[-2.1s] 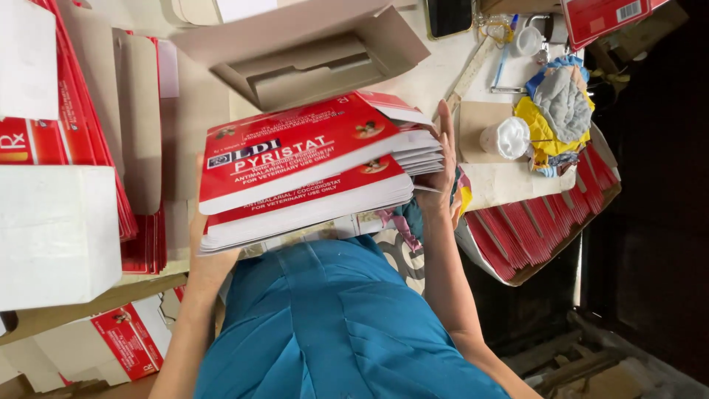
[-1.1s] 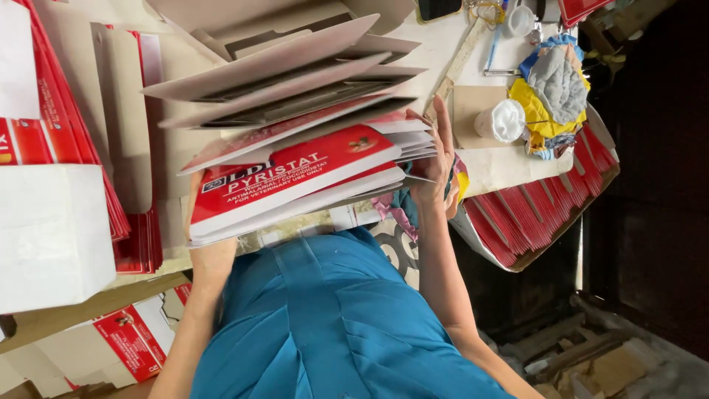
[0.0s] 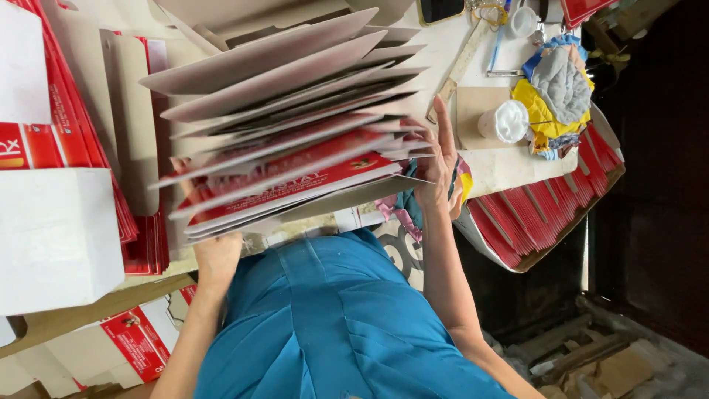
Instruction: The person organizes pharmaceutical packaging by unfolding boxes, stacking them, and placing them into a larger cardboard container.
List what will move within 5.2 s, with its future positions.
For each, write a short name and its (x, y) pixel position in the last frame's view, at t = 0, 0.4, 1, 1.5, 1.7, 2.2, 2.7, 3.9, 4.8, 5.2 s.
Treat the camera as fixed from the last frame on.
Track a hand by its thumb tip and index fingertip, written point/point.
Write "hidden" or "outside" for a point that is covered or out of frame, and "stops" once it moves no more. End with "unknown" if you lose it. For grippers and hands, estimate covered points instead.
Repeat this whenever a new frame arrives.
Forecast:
stack of red Pyristat cartons: (301, 150) (299, 136) (294, 131) (286, 105) (287, 105) (295, 140) (289, 147) (408, 275) outside outside
left hand: (237, 215)/(220, 194) (232, 215)/(178, 180) (234, 215)/(207, 195) (208, 151)/(164, 123) (214, 156)/(182, 143) (203, 142)/(179, 130) (227, 165)/(210, 148) (325, 298)/(330, 292) outside outside
right hand: (428, 140)/(441, 100) (423, 131)/(439, 100) (428, 128)/(431, 103) outside outside (386, 131)/(349, 71) (356, 130)/(408, 55) (393, 303)/(366, 266) outside/(621, 392) outside/(635, 378)

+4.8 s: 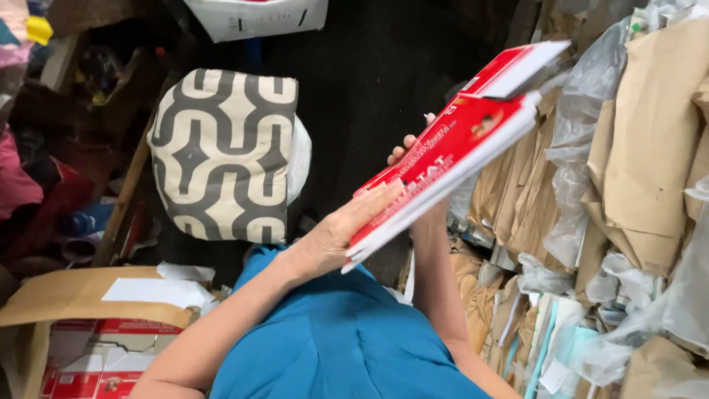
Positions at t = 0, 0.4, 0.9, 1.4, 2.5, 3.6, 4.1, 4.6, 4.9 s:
stack of red Pyristat cartons: (454, 153) (504, 117) (509, 99) (482, 61) outside (343, 38) (346, 48) (303, 140) (287, 158)
row of flattened red cartons: hidden hidden hidden hidden (268, 136) (303, 163) (302, 156) (360, 145) (343, 101)
left hand: (379, 241)/(397, 192) (430, 205)/(458, 152) (339, 139)/(337, 119) (266, 116)/(242, 110) (254, 159)/(261, 190) (295, 157)/(250, 189) (285, 165)/(245, 191) (298, 168)/(283, 163) (310, 144)/(295, 136)
right hand: (448, 143)/(432, 112) (481, 104)/(452, 79) (501, 69)/(447, 47) (480, 38)/(420, 24) (334, 5)/(339, 35) (325, 55)/(337, 57) (317, 57)/(337, 60) (259, 159)/(263, 149) (280, 198)/(272, 178)

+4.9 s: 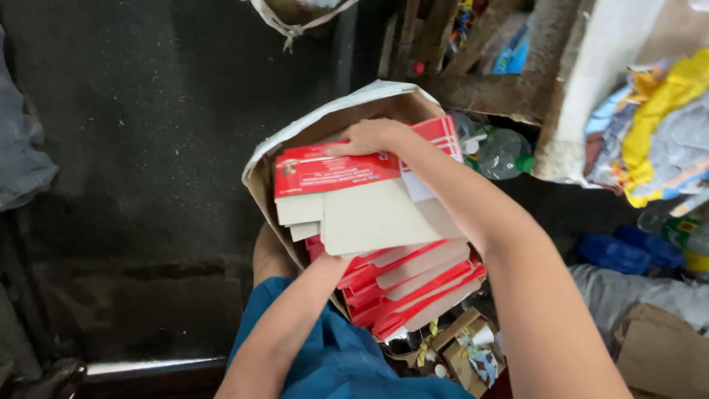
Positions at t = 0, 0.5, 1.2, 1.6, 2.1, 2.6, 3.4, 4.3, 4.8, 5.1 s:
stack of red Pyristat cartons: (366, 188) (349, 165) (341, 182) (324, 182) hidden hidden hidden hidden hidden hidden
row of flattened red cartons: (399, 277) (395, 265) (390, 260) (515, 240) stops
left hand: (344, 199)/(361, 189) (391, 215)/(392, 199) (386, 238)/(378, 204) (332, 308)/(330, 285) (140, 397)/(129, 373) outside unknown
right hand: (326, 156)/(341, 148) (319, 177)/(322, 152) (336, 207)/(331, 181) (334, 232)/(333, 187) (387, 257)/(411, 217) (146, 225)/(94, 190) unknown

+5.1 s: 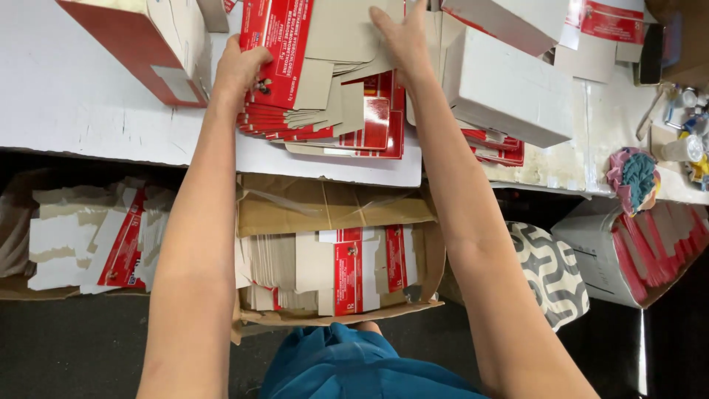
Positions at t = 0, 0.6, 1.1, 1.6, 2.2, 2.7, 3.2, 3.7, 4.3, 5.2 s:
second stack of red Pyristat cartons: (316, 44) (357, 90) (511, 198) (623, 365) (637, 361) (651, 333) (643, 312) (670, 286) (696, 239) (674, 257)
left hand: (268, 56)/(252, 41) (298, 66)/(295, 37) (505, 251)/(497, 220) (617, 344)/(589, 301) (594, 331)/(584, 317) (605, 329)/(598, 315) (604, 314)/(590, 305) (635, 284)/(619, 270) (661, 249)/(651, 239) (656, 268)/(636, 258)
right hand: (373, 10)/outside (426, 69)/(439, 40) (515, 275)/(505, 252) outside outside (673, 360)/(681, 338) (672, 326)/(668, 302) (699, 310)/(689, 298) outside (696, 267)/(684, 242)

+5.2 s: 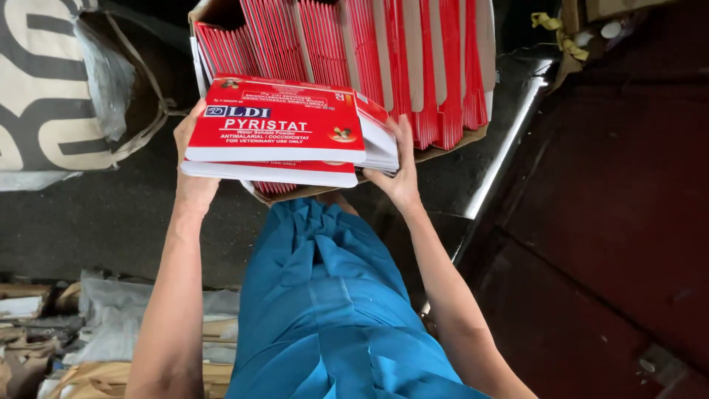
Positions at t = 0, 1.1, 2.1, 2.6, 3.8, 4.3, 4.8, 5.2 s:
second stack of red Pyristat cartons: (288, 127) (121, 293) outside outside hidden hidden hidden hidden
left hand: (234, 134)/(209, 95) (25, 313)/(10, 290) outside unknown
right hand: (362, 171)/(403, 116) (239, 253)/(263, 209) outside outside unknown

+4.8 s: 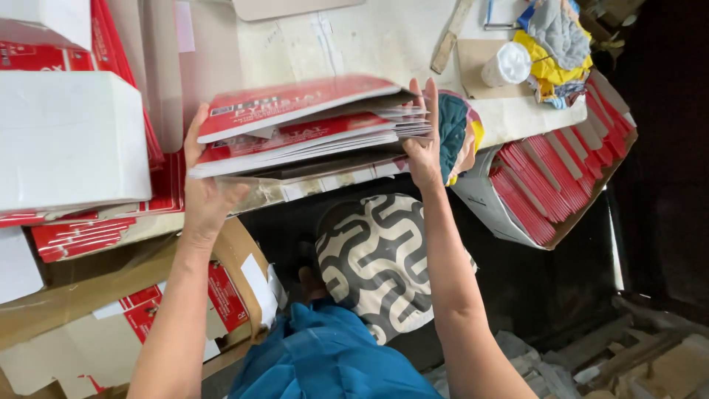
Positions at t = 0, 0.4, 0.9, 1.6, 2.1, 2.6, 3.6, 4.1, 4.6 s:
second stack of red Pyristat cartons: (310, 131) (303, 131) (304, 137) (306, 156) (313, 160) (309, 177) (292, 168) (291, 133) (299, 124)
left hand: (241, 193)/(199, 107) (249, 185)/(181, 121) (254, 197)/(208, 136) (258, 186)/(216, 131) (256, 192)/(232, 148) (256, 230)/(234, 205) (244, 232)/(234, 221) (257, 230)/(244, 209) (285, 199)/(192, 161)
right hand: (411, 144)/(435, 81) (396, 136)/(433, 84) (404, 145)/(439, 94) (399, 149)/(433, 99) (395, 164)/(434, 116) (398, 172)/(438, 140) (394, 154)/(434, 129) (378, 172)/(443, 128) (402, 139)/(461, 103)

